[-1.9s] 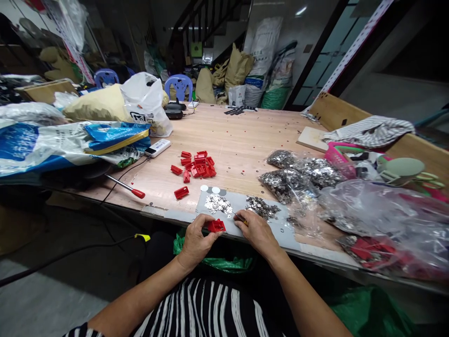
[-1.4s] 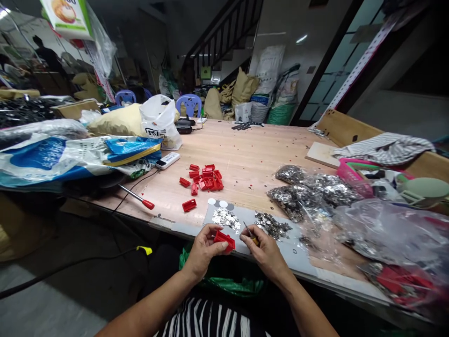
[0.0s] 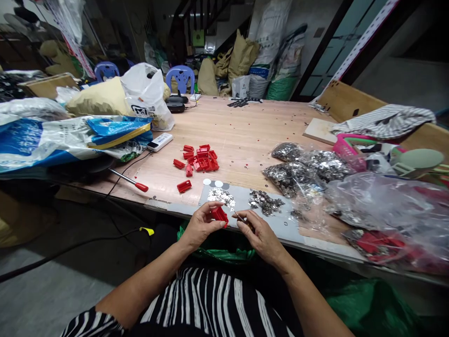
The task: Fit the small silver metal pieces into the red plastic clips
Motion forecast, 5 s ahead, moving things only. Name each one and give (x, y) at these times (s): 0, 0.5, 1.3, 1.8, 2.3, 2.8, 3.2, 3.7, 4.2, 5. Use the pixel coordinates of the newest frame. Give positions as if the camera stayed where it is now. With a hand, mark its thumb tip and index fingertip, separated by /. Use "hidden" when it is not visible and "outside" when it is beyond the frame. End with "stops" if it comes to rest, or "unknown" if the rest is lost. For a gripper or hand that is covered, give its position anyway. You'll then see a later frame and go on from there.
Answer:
red plastic clip: (220, 215) (215, 213) (215, 213) (219, 217) (220, 219) (219, 238) hidden hidden hidden hidden
red plastic clip: (184, 186) (184, 186) (184, 186) (184, 186) (184, 186) (184, 186) (184, 186) (188, 184) (204, 204) (211, 225)
small yellow-handled screwdriver: (241, 219) (227, 218) (225, 219) hidden hidden hidden hidden hidden (239, 208) (248, 204)
left hand: (226, 224)/(224, 204) (220, 221)/(224, 206) (221, 222)/(223, 209) (218, 212)/(215, 216) (216, 211)/(220, 212) (226, 240)/(223, 240) (218, 227)/(221, 223) (189, 189)/(189, 180) (214, 206)/(210, 199) (222, 221)/(219, 214)
right hand: (238, 222)/(233, 218) (231, 221)/(226, 219) (227, 221)/(222, 218) (232, 225)/(224, 209) (229, 226)/(221, 211) (244, 212)/(239, 212) (235, 209)/(235, 208) (237, 209)/(238, 210) (237, 208)/(235, 210) (246, 203)/(242, 201)

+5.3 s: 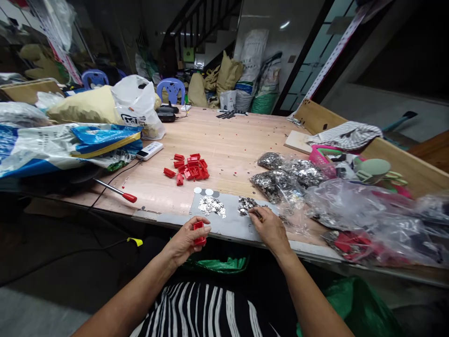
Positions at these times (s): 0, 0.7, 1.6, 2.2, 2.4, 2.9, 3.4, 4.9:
red plastic clip: (199, 233) (205, 227) (210, 228) (210, 231) (211, 233) (214, 233) (215, 236) (206, 226)
small yellow-handled screwdriver: (255, 213) (251, 217) (230, 224) (225, 229) (227, 227) (234, 226) (231, 229) (236, 219)
left hand: (210, 227)/(206, 223) (210, 235)/(209, 218) (218, 235)/(214, 221) (220, 237)/(216, 224) (220, 237)/(216, 226) (223, 238)/(219, 227) (221, 240)/(220, 231) (210, 231)/(213, 215)
right hand: (252, 213)/(249, 212) (248, 217)/(249, 222) (224, 224)/(222, 223) (221, 230)/(217, 232) (219, 230)/(218, 231) (224, 228)/(226, 229) (223, 233)/(226, 234) (231, 219)/(228, 217)

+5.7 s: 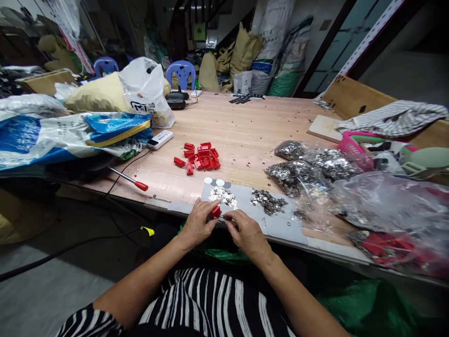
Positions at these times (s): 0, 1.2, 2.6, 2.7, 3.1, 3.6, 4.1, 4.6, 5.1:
red plastic clip: (215, 212) (213, 212) (222, 220) (223, 222) (225, 232) (217, 220) (213, 216) stops
small yellow-handled screwdriver: (229, 220) (234, 218) (240, 217) (241, 219) (242, 229) (247, 216) (243, 205) stops
left hand: (215, 218)/(223, 201) (217, 219)/(219, 203) (233, 230)/(228, 216) (234, 231)/(228, 217) (236, 242)/(232, 227) (225, 228)/(219, 215) (222, 223)/(218, 209) stops
right hand: (228, 221)/(223, 219) (239, 221)/(231, 220) (232, 219)/(234, 220) (230, 221)/(235, 221) (232, 231)/(233, 226) (234, 218)/(236, 216) (238, 207)/(238, 208) stops

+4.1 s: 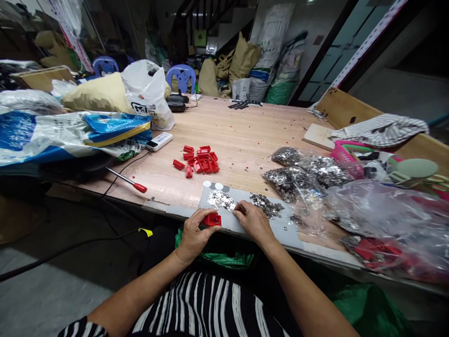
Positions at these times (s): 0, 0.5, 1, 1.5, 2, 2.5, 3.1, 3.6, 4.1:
small yellow-handled screwdriver: (241, 209) (240, 206) (239, 206) (239, 213) (238, 213) (236, 218) (225, 222) (224, 221) hidden
left hand: (221, 226)/(217, 212) (222, 226)/(218, 213) (222, 226)/(219, 213) (225, 222)/(221, 210) (228, 224)/(225, 212) (220, 223)/(226, 205) (219, 223)/(225, 209) (220, 224)/(224, 213) (216, 214)/(213, 219)
right hand: (236, 211)/(236, 211) (236, 211)/(236, 212) (238, 210)/(237, 211) (229, 212)/(231, 208) (229, 213)/(229, 210) (235, 222)/(231, 216) (229, 223)/(225, 224) (228, 223)/(224, 223) (230, 229)/(222, 213)

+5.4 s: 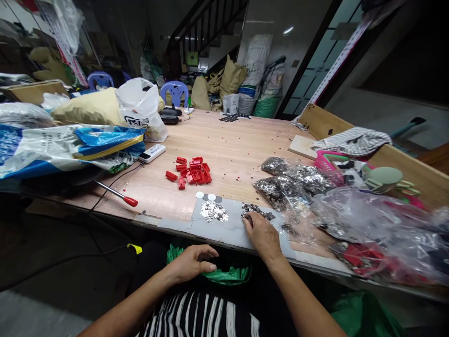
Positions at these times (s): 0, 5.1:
left hand: (216, 268)/(220, 257) (209, 168)/(209, 168)

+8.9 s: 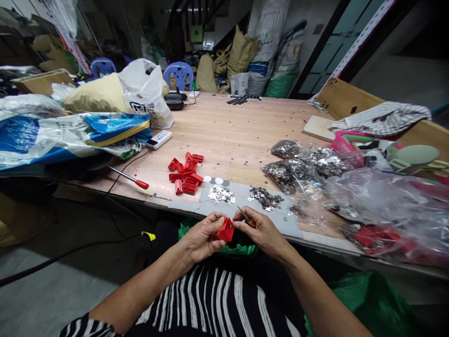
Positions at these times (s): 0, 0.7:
red plastic clip: (225, 230) (233, 222)
left hand: (227, 218)/(225, 218) (235, 227)/(235, 212)

